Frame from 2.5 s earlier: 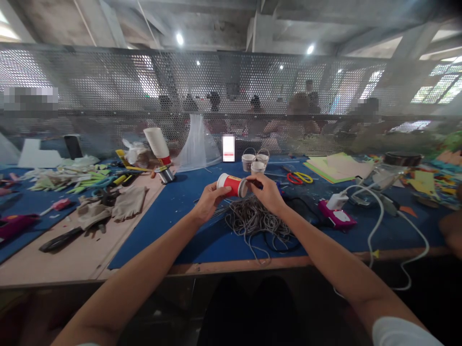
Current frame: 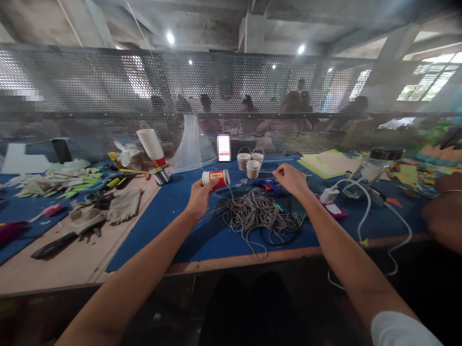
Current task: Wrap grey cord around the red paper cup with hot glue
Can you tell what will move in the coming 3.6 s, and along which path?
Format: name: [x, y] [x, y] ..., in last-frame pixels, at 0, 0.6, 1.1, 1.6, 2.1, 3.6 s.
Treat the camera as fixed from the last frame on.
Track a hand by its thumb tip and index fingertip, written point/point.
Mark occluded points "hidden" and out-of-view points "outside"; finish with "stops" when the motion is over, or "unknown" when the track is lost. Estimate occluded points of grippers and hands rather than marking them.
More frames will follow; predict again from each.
blue hot glue gun: [270, 185] [269, 183] [257, 167] [259, 174] [253, 182] [252, 184]
right hand: [275, 173]/[277, 175] [272, 185]/[279, 191] [259, 177]/[260, 177] [254, 182]/[253, 183] [248, 190]/[255, 195] [249, 192]/[253, 191]

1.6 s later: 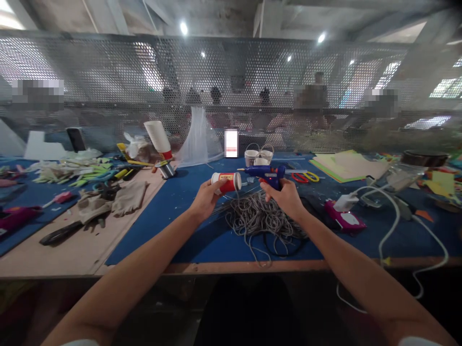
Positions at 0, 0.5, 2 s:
blue hot glue gun: [268, 174] [260, 182] [259, 185]
right hand: [262, 183]/[260, 183] [255, 191]/[262, 197] [255, 193]/[259, 192]

